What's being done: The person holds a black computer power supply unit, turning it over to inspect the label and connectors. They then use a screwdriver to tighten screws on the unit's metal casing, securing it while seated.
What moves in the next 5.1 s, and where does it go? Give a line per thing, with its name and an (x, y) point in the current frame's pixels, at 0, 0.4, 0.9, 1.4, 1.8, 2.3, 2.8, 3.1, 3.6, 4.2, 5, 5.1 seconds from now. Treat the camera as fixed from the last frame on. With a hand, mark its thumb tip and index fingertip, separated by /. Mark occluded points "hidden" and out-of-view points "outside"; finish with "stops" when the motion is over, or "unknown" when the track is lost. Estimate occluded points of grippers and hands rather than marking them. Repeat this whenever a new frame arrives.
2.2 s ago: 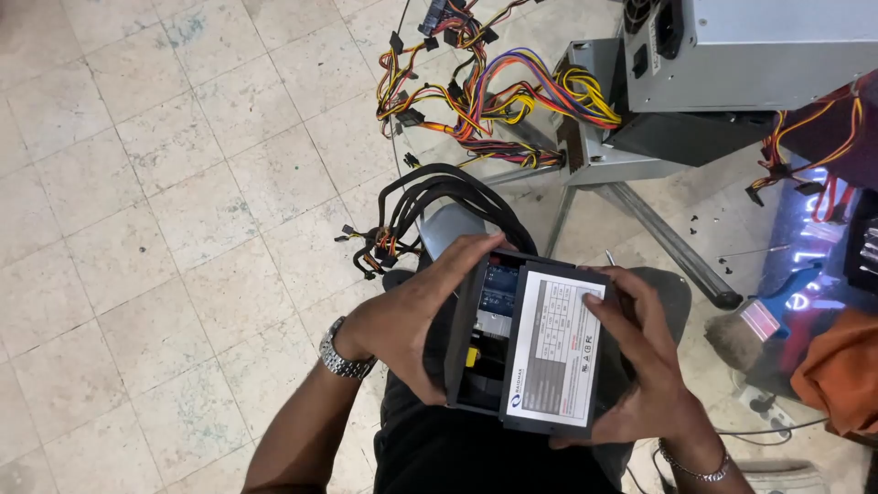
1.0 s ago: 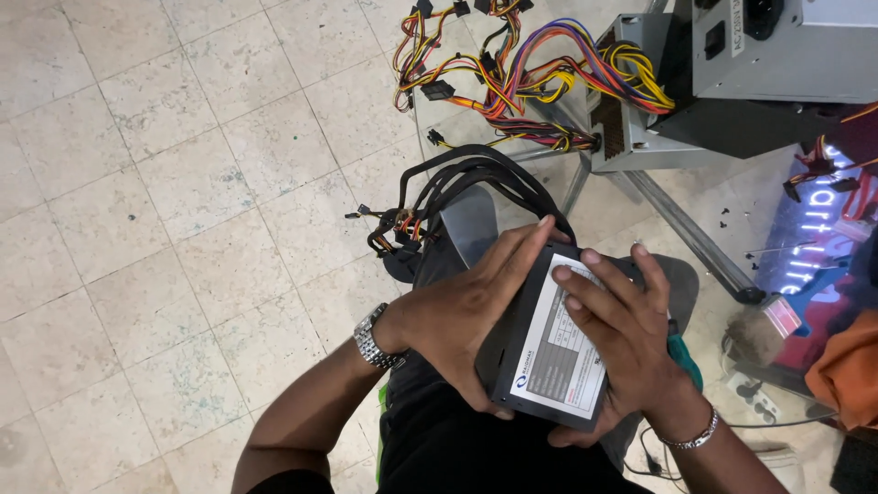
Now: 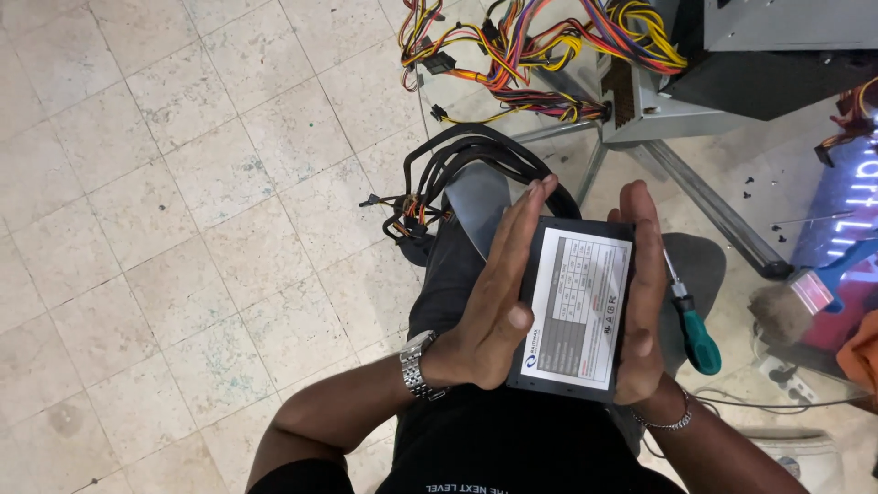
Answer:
black power supply unit: (572, 309) (573, 310) (574, 313) (532, 318) (511, 304) (621, 258) (615, 247) (619, 265) (615, 259) (618, 261) (622, 268) (623, 269)
left hand: (520, 310)/(538, 189) (529, 258)/(546, 197) (530, 255)/(553, 217) (545, 341)/(437, 182) (464, 365)/(415, 255) (558, 335)/(520, 201) (565, 302)/(505, 205) (543, 304)/(503, 238) (559, 338)/(545, 186) (554, 347)/(554, 195) (548, 338)/(566, 208) (551, 363)/(568, 208)
right hand: (642, 339)/(647, 220) (639, 342)/(648, 208) (635, 343)/(645, 207) (634, 374)/(591, 213) (634, 349)/(642, 255) (614, 329)/(726, 213) (621, 309)/(665, 202) (643, 294)/(662, 206) (577, 326)/(611, 241) (575, 325)/(619, 248) (572, 327)/(591, 262) (572, 328)/(590, 260)

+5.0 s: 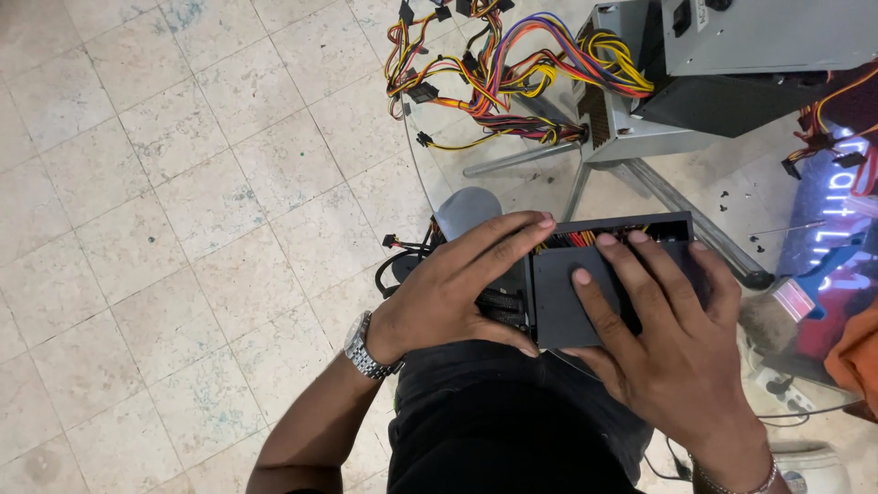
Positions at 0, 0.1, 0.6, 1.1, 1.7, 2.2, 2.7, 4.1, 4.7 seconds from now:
black power supply unit: (606, 283) (608, 284) (610, 285) (613, 286) (617, 285) (638, 295) (636, 310) (666, 329) (680, 338)
left hand: (539, 355)/(549, 227) (544, 380)/(551, 227) (556, 369)/(527, 229) (568, 370)/(529, 257) (605, 378)/(524, 276) (602, 309)/(602, 187) (619, 293)/(613, 209) (636, 365)/(622, 231) (625, 374)/(606, 247)
right hand: (563, 344)/(577, 278) (562, 344)/(576, 276) (560, 349)/(581, 273) (541, 373)/(576, 278) (592, 350)/(603, 258) (641, 321)/(719, 247) (648, 294)/(693, 215) (694, 292)/(707, 252) (718, 304)/(745, 268)

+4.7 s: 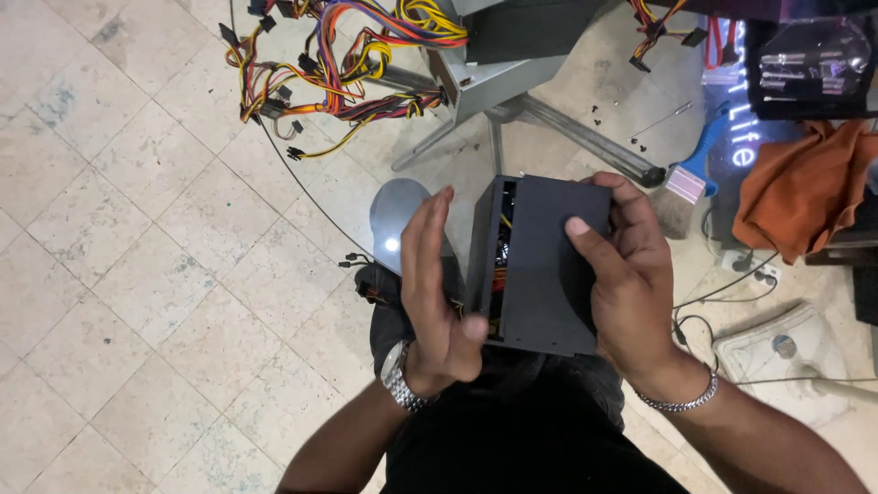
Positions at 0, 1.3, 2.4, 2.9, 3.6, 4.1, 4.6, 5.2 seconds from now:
black power supply unit: (542, 266) (521, 284) (488, 233) (486, 205) (480, 222) (487, 214) stops
left hand: (479, 320)/(440, 206) (534, 361)/(500, 290) (504, 264)/(436, 142) (518, 262)/(396, 149) (506, 254)/(435, 181) (515, 261)/(435, 188) (505, 258)/(433, 193) (509, 261)/(428, 200)
right hand: (577, 222)/(594, 179) (526, 346)/(484, 242) (478, 236)/(466, 151) (496, 187)/(471, 169) (474, 223)/(448, 176) (469, 236)/(448, 174) (466, 221)/(450, 180) (466, 232)/(446, 183)

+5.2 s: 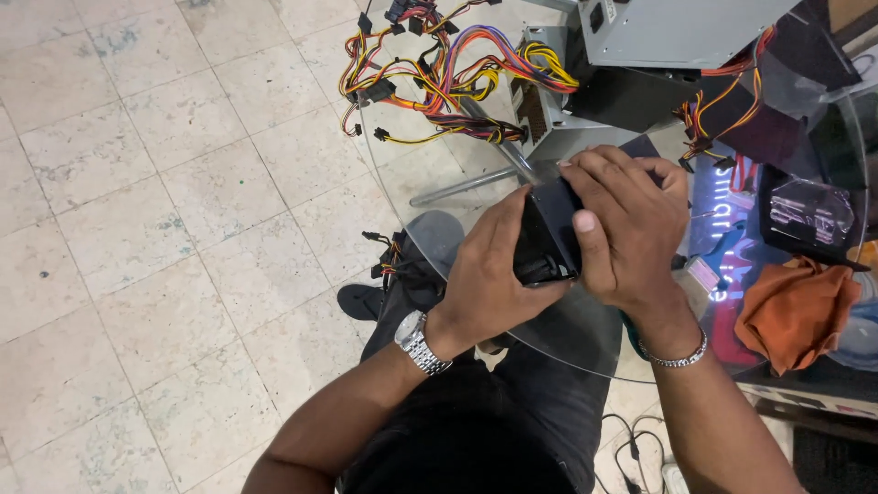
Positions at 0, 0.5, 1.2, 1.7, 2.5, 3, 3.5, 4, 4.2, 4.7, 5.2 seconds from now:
black power supply unit: (583, 215) (594, 212) (591, 198) (578, 188) (563, 163) (563, 172) (577, 203) (596, 193) (594, 190) stops
left hand: (569, 273)/(527, 189) (571, 272)/(529, 181) (586, 263)/(538, 176) (587, 267)/(539, 168) (575, 228)/(533, 156) (571, 231)/(533, 167) (572, 253)/(535, 167) (574, 244)/(600, 198) (573, 247)/(598, 198) (570, 264)/(609, 185) (588, 240)/(554, 152)
right hand: (585, 208)/(559, 173) (577, 236)/(564, 186) (578, 218)/(557, 165) (559, 199)/(560, 175) (556, 202)/(544, 164) (571, 171)/(547, 159) (602, 184)/(584, 141) (608, 159)/(597, 128) (610, 160)/(600, 126) (603, 160)/(598, 127) (604, 166)/(595, 129)

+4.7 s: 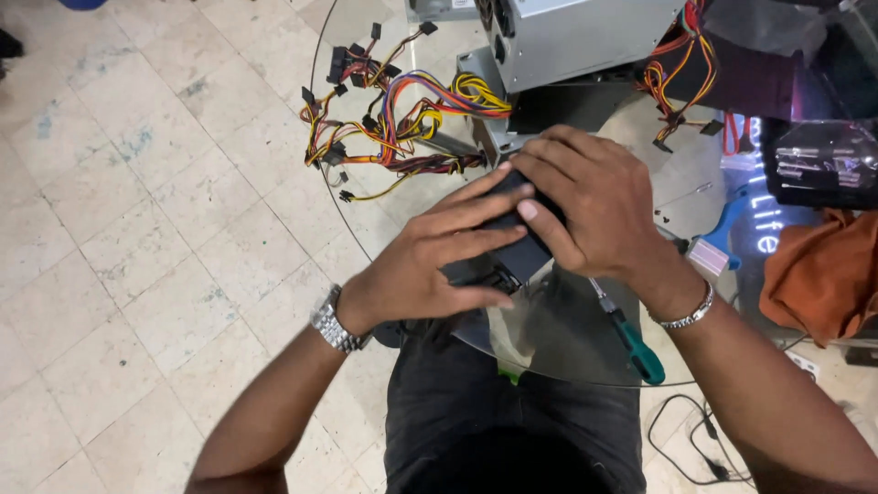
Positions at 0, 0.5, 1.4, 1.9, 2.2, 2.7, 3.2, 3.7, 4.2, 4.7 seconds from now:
black power supply unit: (521, 231) (521, 229) (509, 227) (506, 230) (505, 238) (491, 260) (482, 255) (519, 252) (534, 238) (551, 232)
left hand: (516, 308)/(527, 229) (540, 271)/(475, 201) (510, 255)/(441, 157) (496, 243)/(456, 159) (509, 270)/(454, 171) (455, 321)/(407, 206) (461, 313)/(421, 206) (531, 308)/(491, 201) (547, 287)/(500, 187) (556, 276)/(516, 182)
right hand: (520, 202)/(516, 163) (522, 207)/(514, 166) (479, 157)/(489, 149) (468, 140)/(506, 156) (474, 188)/(519, 175) (516, 317)/(546, 171) (496, 308)/(529, 177) (522, 311)/(541, 179) (575, 298)/(603, 199) (623, 354)/(627, 329)

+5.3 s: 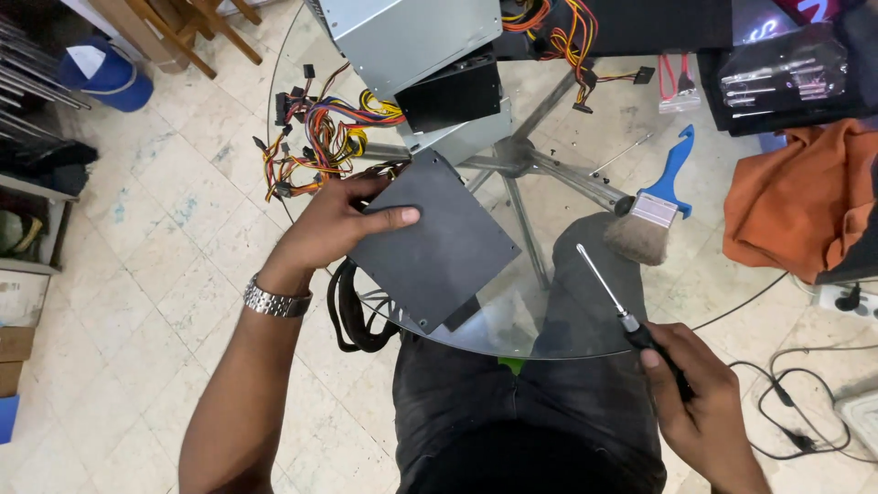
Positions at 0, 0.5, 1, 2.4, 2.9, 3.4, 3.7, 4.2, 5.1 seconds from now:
black power supply unit: (432, 244) (443, 247) (445, 249) (437, 245) (412, 230) (409, 220) (395, 259) (384, 255) (405, 212)
green-handled screwdriver: (635, 331) (602, 320) (547, 300) (595, 278) (596, 281) (595, 281) (596, 279) (595, 279) (579, 286)
left hand: (415, 215)/(412, 208) (427, 206)/(412, 231) (428, 204)/(419, 231) (437, 324)/(367, 215) (370, 246)/(374, 182) (366, 222)/(386, 189) (335, 262)/(375, 195) (313, 256)/(370, 194) (352, 210)/(380, 206)
right hand: (649, 354)/(637, 331) (614, 340)/(599, 318) (558, 324)/(538, 295) (604, 296)/(605, 271) (601, 298)/(606, 272) stops

